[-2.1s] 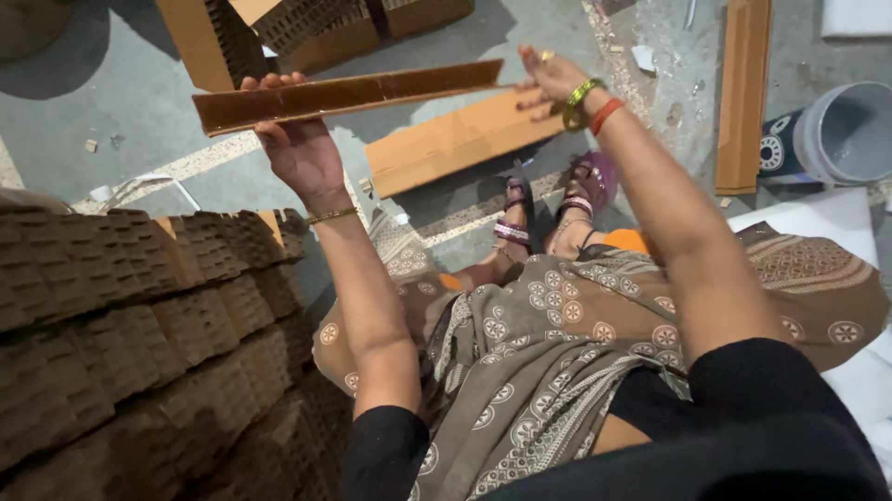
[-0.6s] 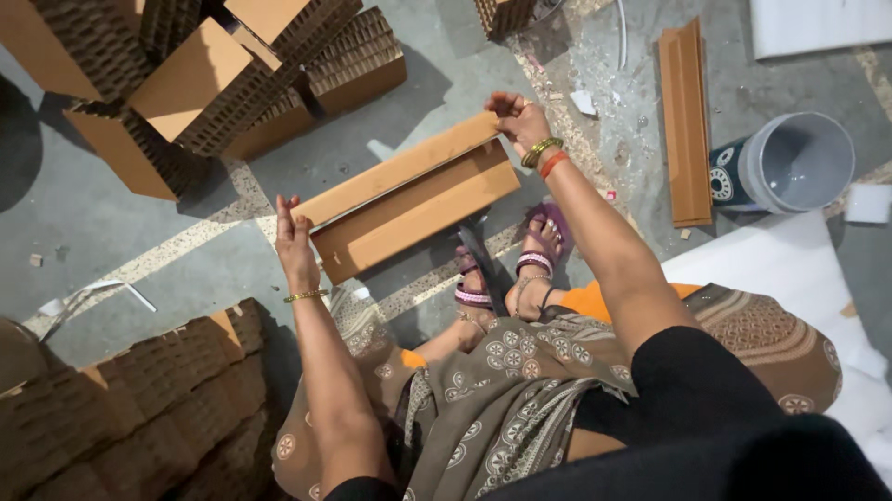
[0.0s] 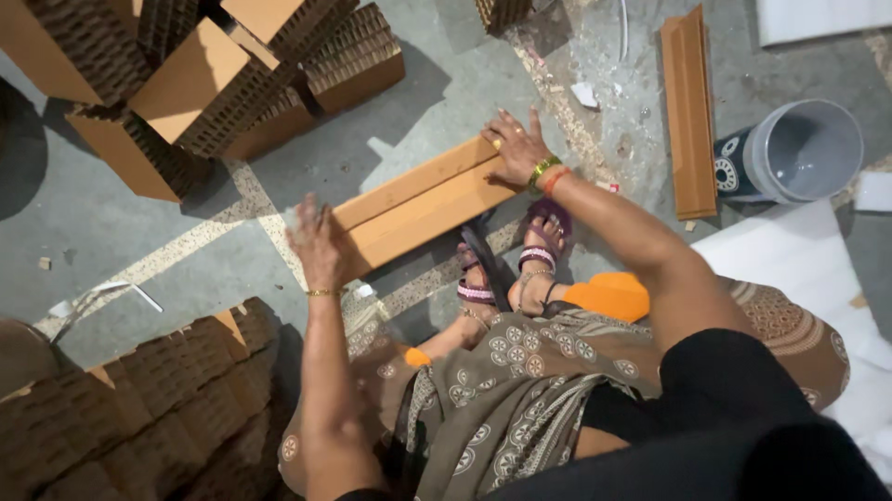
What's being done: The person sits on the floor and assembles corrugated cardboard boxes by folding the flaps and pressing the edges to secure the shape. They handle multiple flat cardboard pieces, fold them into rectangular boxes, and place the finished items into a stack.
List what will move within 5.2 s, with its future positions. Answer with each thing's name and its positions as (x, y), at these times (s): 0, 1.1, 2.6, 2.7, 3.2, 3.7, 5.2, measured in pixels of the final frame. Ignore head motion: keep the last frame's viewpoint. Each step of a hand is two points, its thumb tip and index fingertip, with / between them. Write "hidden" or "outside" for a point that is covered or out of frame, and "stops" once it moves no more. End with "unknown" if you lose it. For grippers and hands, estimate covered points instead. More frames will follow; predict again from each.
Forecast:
brown L-shaped cardboard edge strip: (413, 185) (416, 192) (414, 202) (406, 204) (414, 198) stops
left hand: (324, 233)/(326, 202) (367, 231)/(352, 198) (362, 257)/(339, 219) (354, 254)/(334, 218) (432, 215)/(416, 175) (441, 238)/(421, 176) (301, 224)/(326, 217)
right hand: (491, 182)/(487, 133) (507, 209)/(470, 147) (484, 185)/(466, 155) (482, 180)/(465, 151) (469, 192)/(454, 161) (476, 191)/(449, 149) (493, 159)/(493, 158)

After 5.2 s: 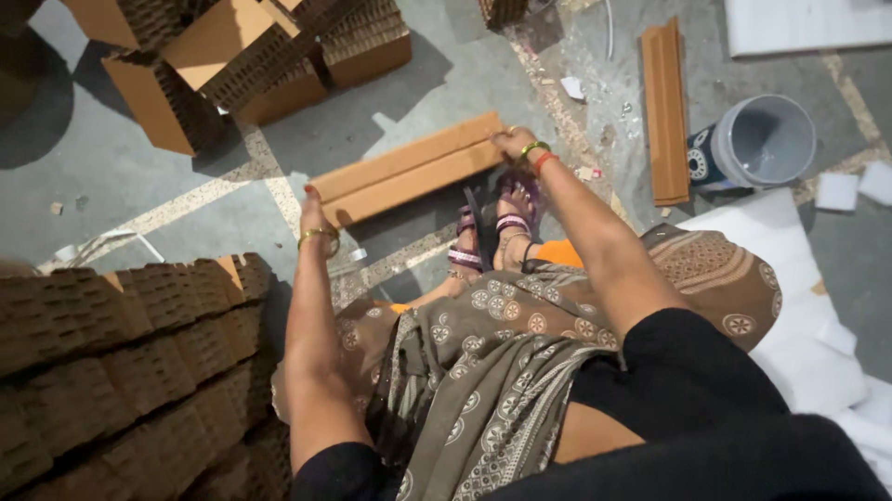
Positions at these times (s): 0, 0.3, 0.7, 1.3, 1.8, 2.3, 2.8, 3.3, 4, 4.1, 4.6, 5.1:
brown L-shaped cardboard edge strip: (403, 157) (399, 153) (410, 170) (410, 170) (410, 170) (410, 170) (410, 170) (410, 170) (418, 169) (409, 169) (411, 190) (419, 196)
notched honeycomb cardboard block: (410, 181) (398, 151) (407, 158) (407, 158) (407, 158) (407, 158) (407, 158) (407, 158) (410, 157) (403, 157) (405, 177) (414, 183)
left hand: (300, 175)/(323, 176) (288, 180)/(302, 182) (286, 228)/(288, 225) (287, 266)/(280, 263) (329, 264)/(304, 262) (285, 266)/(275, 270) (279, 500)/(277, 494) (415, 500)/(411, 497) (328, 172)/(313, 163) (323, 172)/(310, 159) (330, 195)/(316, 182) (378, 189)/(365, 168)
right hand: (480, 130)/(481, 133) (499, 108)/(492, 114) (506, 118)/(506, 122) (519, 117)/(518, 121) (516, 125)/(514, 126) (511, 127)/(511, 131) (499, 134)/(498, 136) (515, 126)/(514, 129) (482, 122)/(492, 96) (466, 128)/(471, 105) (469, 140)/(477, 120) (412, 171)/(406, 143)

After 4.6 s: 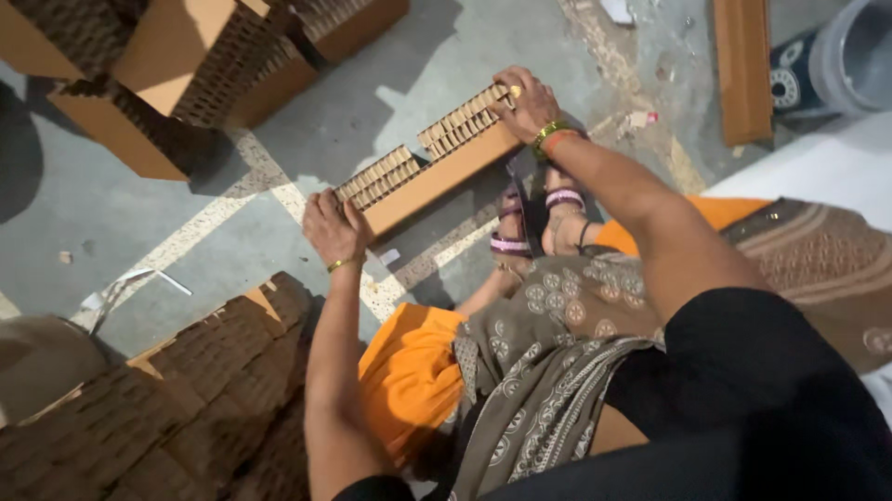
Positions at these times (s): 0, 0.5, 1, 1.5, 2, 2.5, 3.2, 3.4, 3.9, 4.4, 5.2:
brown L-shaped cardboard edge strip: (435, 181) (446, 187) (436, 195) (439, 192) (446, 186) (447, 187) (442, 194) (444, 190) (424, 199) (401, 158) (418, 170)
notched honeycomb cardboard block: (425, 166) (437, 172) (426, 180) (429, 178) (433, 179) (435, 176) (432, 180) (435, 177) (417, 186) (409, 171) (428, 187)
left hand: (347, 203)/(329, 190) (399, 188)/(380, 165) (365, 195)/(352, 174) (355, 196)/(352, 189) (396, 177)/(389, 167) (402, 171)/(390, 159) (357, 198)/(353, 190) (357, 195)/(353, 191) (341, 183)/(337, 198) (331, 187)/(345, 224) (325, 205)/(310, 193)
right hand: (494, 108)/(500, 80) (433, 159)/(421, 126) (457, 141)/(444, 118) (476, 119)/(472, 91) (393, 178)/(376, 150) (402, 178)/(385, 149) (479, 116)/(477, 85) (476, 116)/(476, 84) (513, 101)/(521, 113) (491, 89)/(494, 95) (446, 101)/(435, 62)

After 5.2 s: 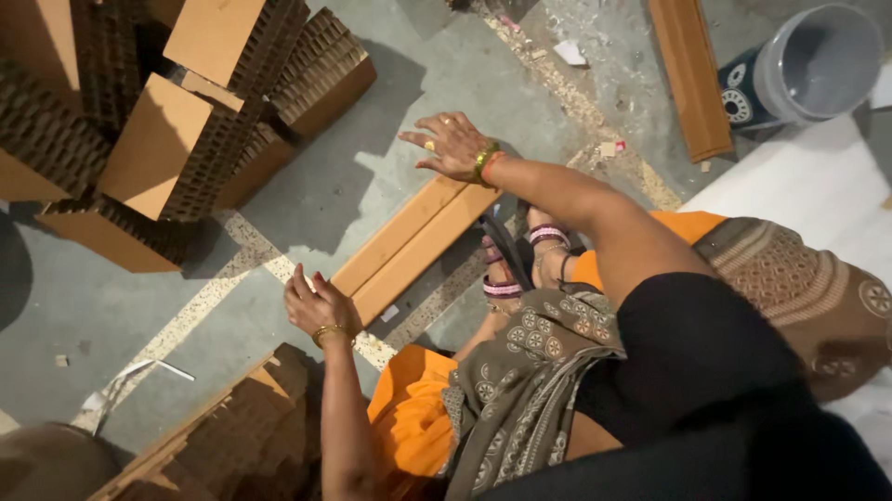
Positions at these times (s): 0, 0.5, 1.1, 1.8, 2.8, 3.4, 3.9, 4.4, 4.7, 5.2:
left hand: (314, 279)/(298, 269) (332, 269)/(318, 257) (328, 278)/(307, 267) (402, 280)/(367, 255) (427, 277)/(395, 244) (430, 275)/(393, 239) (436, 270)/(400, 232) (415, 278)/(388, 256) (415, 281)/(392, 263) (414, 278)/(395, 266)
right hand: (417, 166)/(402, 133) (411, 176)/(399, 150) (444, 168)/(438, 133) (419, 283)/(393, 259) (465, 238)/(450, 198) (454, 222)/(444, 176) (456, 225)/(444, 174) (290, 332)/(267, 256) (319, 301)/(306, 229) (340, 292)/(328, 226)

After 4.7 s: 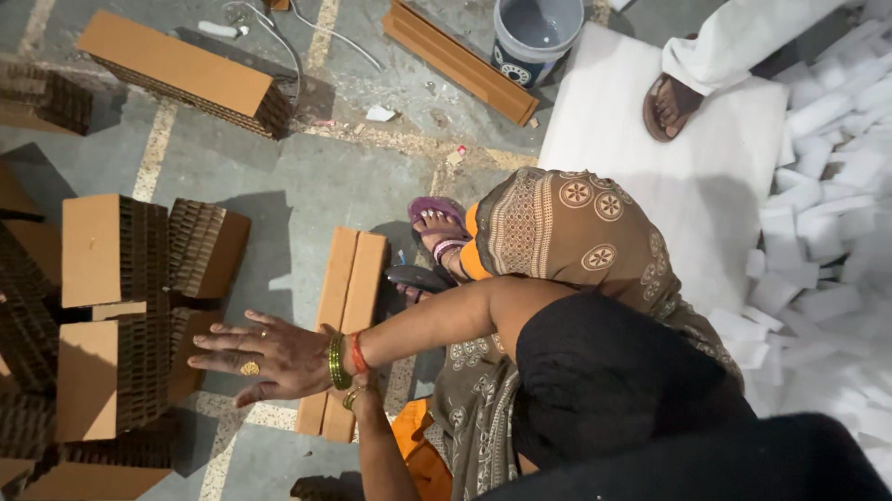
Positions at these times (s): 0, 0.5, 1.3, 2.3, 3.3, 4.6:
left hand: (371, 350)/(347, 349) (370, 349)/(351, 350) (371, 358)/(318, 347) (377, 321)/(312, 314) (366, 390)/(310, 384) (356, 328)/(317, 320)
right hand: (243, 414)/(196, 365) (260, 397)/(220, 352) (337, 287)/(311, 263) (381, 312)/(326, 309) (395, 285)/(330, 272) (360, 321)/(318, 315)

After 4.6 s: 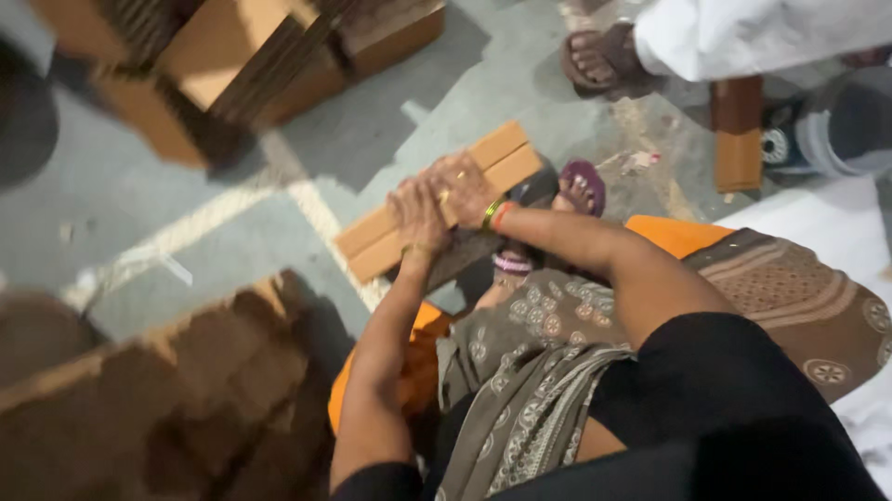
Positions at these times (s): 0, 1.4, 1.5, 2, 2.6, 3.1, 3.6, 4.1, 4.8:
left hand: (438, 210)/(420, 174) (328, 197)/(303, 182) (343, 198)/(317, 182) (351, 198)/(351, 199) (361, 212)/(358, 202) (363, 206)/(355, 198) (416, 184)/(414, 180) (377, 185)/(369, 179) (338, 213)/(337, 207)
right hand: (449, 210)/(429, 172) (473, 138)/(467, 96) (469, 138)/(463, 103) (471, 136)/(468, 112) (488, 121)/(487, 94) (477, 127)/(472, 106) (418, 177)/(405, 151) (437, 160)/(440, 143) (502, 129)/(499, 104)

